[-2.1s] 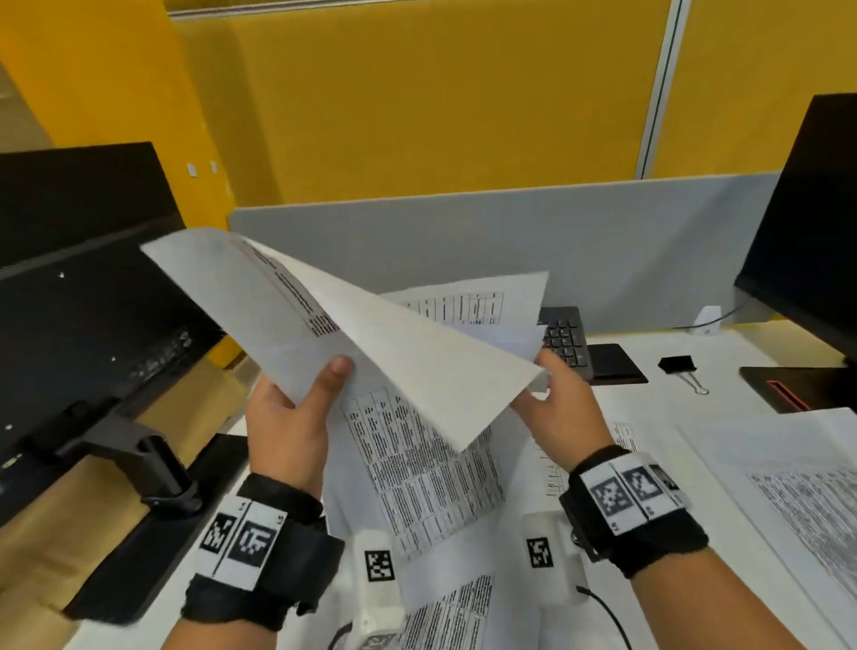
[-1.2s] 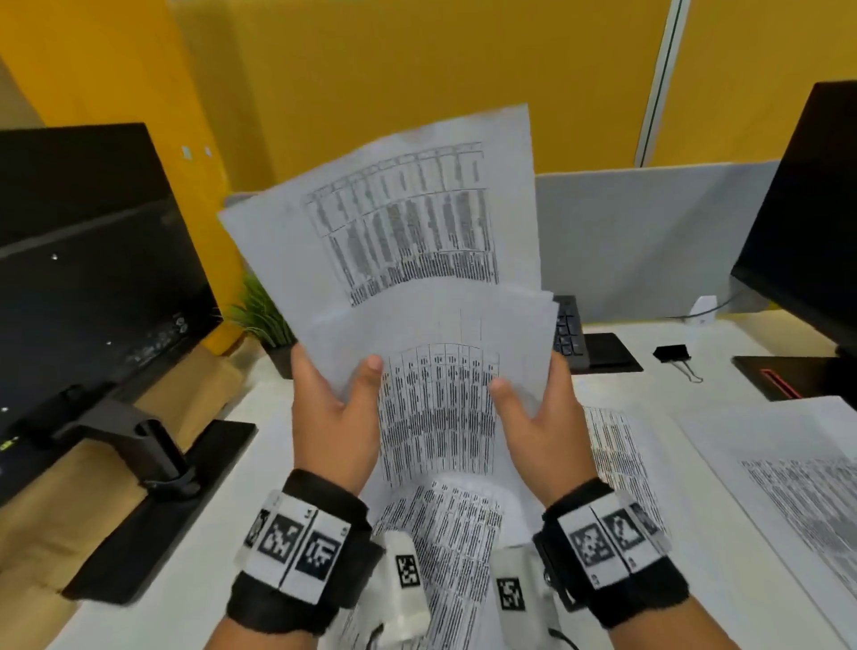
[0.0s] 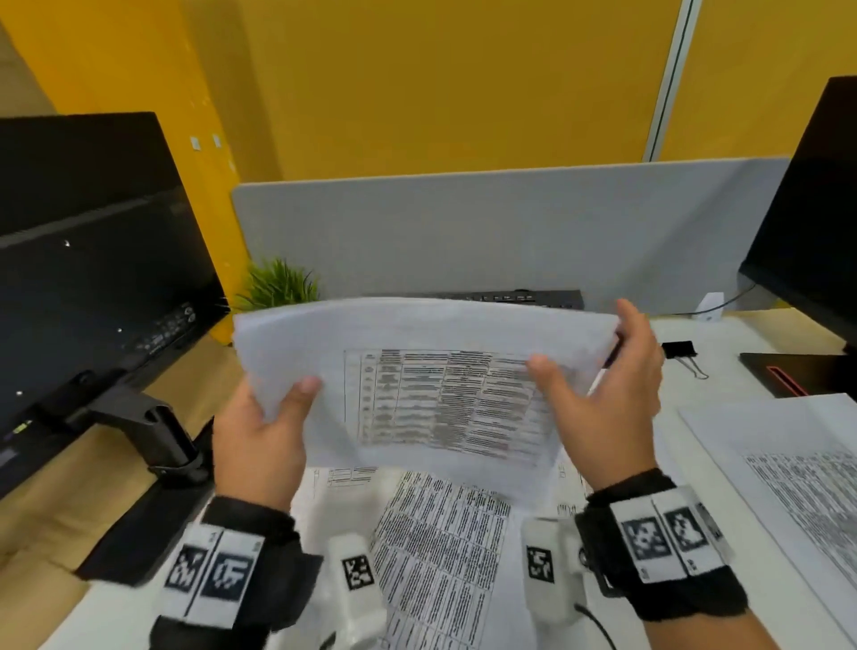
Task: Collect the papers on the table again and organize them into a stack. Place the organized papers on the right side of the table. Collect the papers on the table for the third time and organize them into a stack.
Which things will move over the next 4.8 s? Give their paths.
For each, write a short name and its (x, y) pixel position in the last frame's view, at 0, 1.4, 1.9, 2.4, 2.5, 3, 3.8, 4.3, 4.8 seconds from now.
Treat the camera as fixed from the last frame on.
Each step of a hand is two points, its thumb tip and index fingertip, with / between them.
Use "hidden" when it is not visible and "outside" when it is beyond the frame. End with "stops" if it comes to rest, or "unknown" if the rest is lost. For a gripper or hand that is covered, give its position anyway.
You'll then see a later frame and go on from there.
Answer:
stack of printed papers: (428, 395) (463, 401) (608, 446) (803, 507) stops
thick stack of printed papers: hidden hidden hidden hidden hidden hidden (380, 388) (314, 412) (300, 450)
printed paper sheet: hidden hidden (441, 525) (441, 525) (441, 525) (441, 525) (441, 525) (456, 518) (423, 488)
left hand: (320, 369)/(311, 356) (382, 424)/(360, 407) unknown
right hand: (535, 356)/(605, 301) (553, 394)/(550, 356) unknown

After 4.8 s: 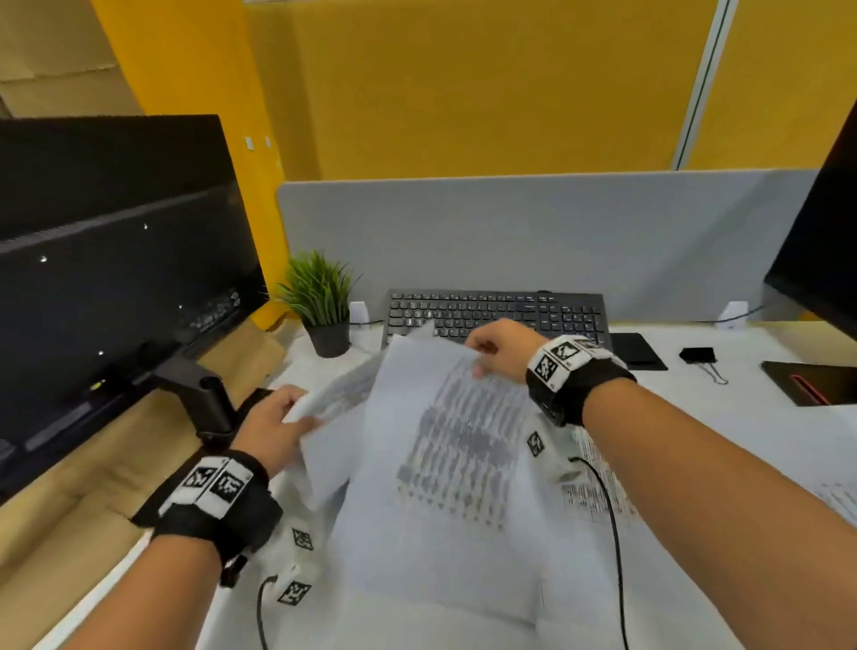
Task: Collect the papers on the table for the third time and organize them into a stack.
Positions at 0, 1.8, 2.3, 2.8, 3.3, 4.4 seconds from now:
thick stack of printed papers: (335, 422) hidden hidden (324, 383) (364, 340) (306, 385)
printed paper sheet: hidden (461, 425) (573, 472) (636, 489) (473, 366) hidden
right hand: (472, 369)/(462, 361) (517, 420)/(553, 383) (606, 396)/(619, 382) (629, 400)/(602, 369) (464, 250)/(452, 231) (509, 424)/(516, 425)

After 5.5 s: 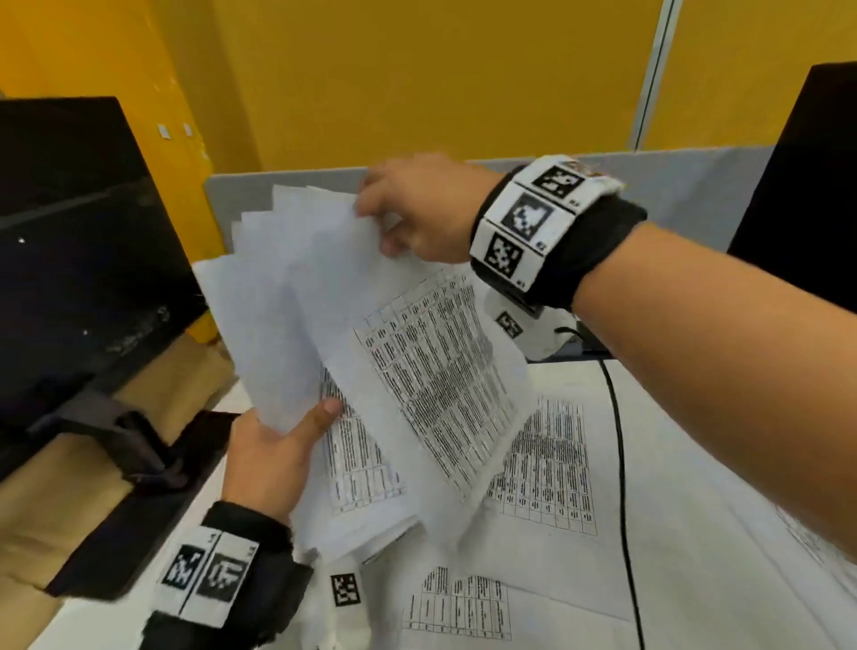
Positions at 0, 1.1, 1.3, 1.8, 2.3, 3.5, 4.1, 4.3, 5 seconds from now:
thick stack of printed papers: (301, 375) (430, 397) (430, 357) (438, 402) (442, 396) (451, 311) (415, 379) (318, 373) (209, 432)
left hand: (337, 394)/(325, 385) (390, 409)/(362, 375) (383, 373)/(343, 341) (382, 395)/(358, 377) (367, 353)/(381, 342) (394, 363)/(378, 333) (371, 420)/(366, 408) (288, 410)/(280, 402) (170, 467)/(169, 483)
right hand: (388, 237)/(381, 229) (499, 395)/(521, 363) (496, 371)/(533, 322) (513, 388)/(528, 356) (528, 351)/(553, 294) (524, 334)/(535, 305) (490, 418)/(487, 391) (513, 385)/(508, 355) (484, 387)/(491, 378)

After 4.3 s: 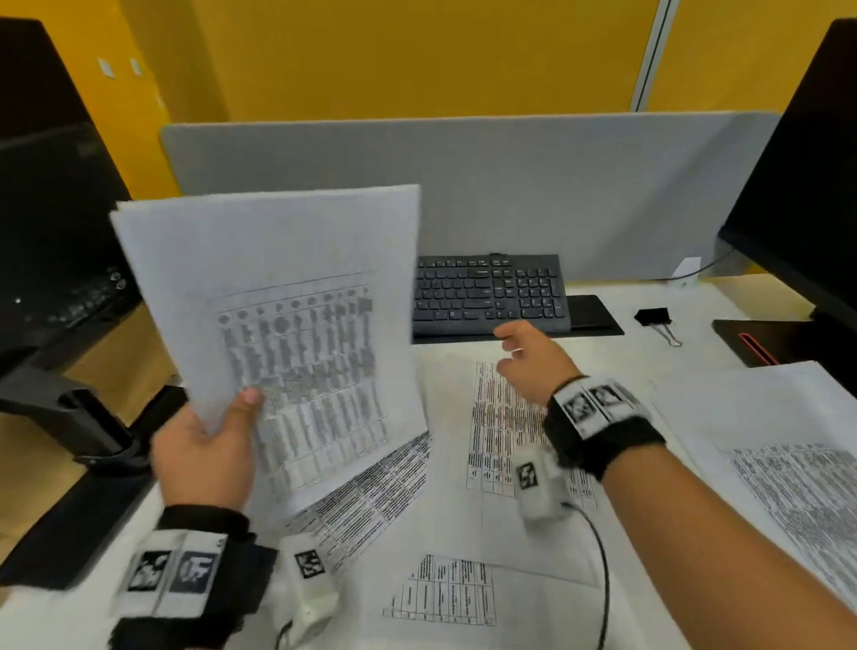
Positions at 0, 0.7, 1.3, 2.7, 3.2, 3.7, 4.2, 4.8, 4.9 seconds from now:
thick stack of printed papers: (288, 348) (169, 411) (132, 414) (184, 424) (175, 426) (198, 415) (264, 338) (296, 348) (309, 350)
printed paper sheet: hidden hidden hidden (520, 442) (476, 407) (509, 404) (460, 308) (376, 344) (380, 346)
left hand: (253, 389)/(246, 380) (122, 450)/(125, 466) (82, 458)/(72, 455) (130, 475)/(108, 462) (125, 451)/(112, 454) (149, 445)/(145, 451) (201, 377)/(185, 356) (313, 392)/(309, 429) (286, 392)/(320, 391)
right hand: (499, 363)/(495, 331) (468, 364)/(476, 355) (447, 355)/(449, 340) (386, 407)/(422, 372) (519, 380)/(547, 361) (577, 355)/(575, 342) (418, 177)/(401, 170) (360, 203)/(343, 205) (368, 206)/(361, 208)

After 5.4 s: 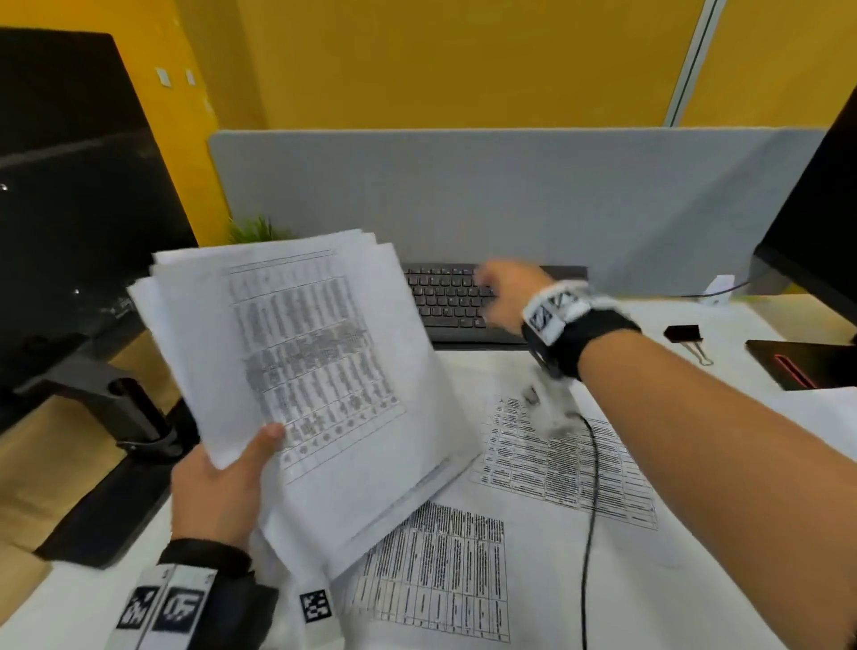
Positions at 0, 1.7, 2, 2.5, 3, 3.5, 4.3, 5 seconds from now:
thick stack of printed papers: (308, 389) (262, 403) (271, 401) (285, 394) (375, 393) (423, 323) (454, 357) (444, 375)
left hand: (284, 424)/(266, 420) (239, 450)/(216, 447) (249, 449)/(228, 443) (255, 428)/(237, 422) (325, 415)/(315, 398) (377, 357)/(358, 322) (402, 340)/(371, 316) (409, 332)/(361, 277)
right hand: (488, 317)/(476, 280) (507, 418)/(532, 402) (491, 427)/(532, 395) (450, 255)/(448, 257) (458, 324)/(471, 321) (513, 295)/(525, 266) (529, 345)/(545, 304) (494, 344)/(480, 336)

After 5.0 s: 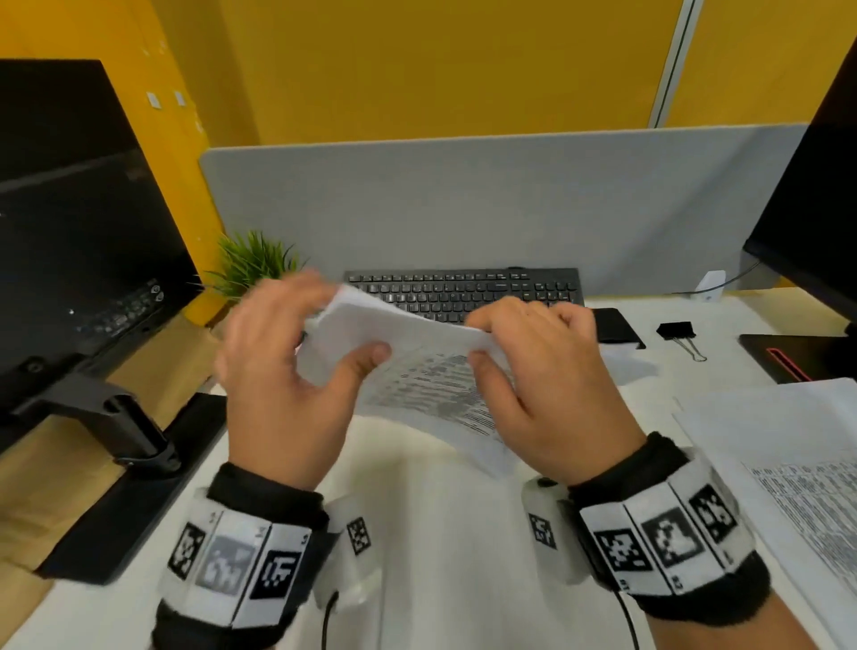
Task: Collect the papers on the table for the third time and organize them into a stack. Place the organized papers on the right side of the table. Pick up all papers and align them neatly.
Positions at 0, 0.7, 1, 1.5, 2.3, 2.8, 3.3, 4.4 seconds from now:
thick stack of printed papers: (428, 382) (454, 400) (461, 415) (474, 420) (464, 392) (468, 387) hidden hidden
left hand: (392, 341)/(344, 288) (337, 407)/(328, 376) (340, 413)/(326, 376) (371, 398)/(347, 376) (424, 399)/(398, 363) (416, 407)/(399, 375) unknown
right hand: (477, 350)/(463, 342) (558, 405)/(557, 358) (580, 416)/(573, 370) (573, 391)/(642, 286) (532, 422)/(533, 395) (557, 412)/(556, 380) unknown

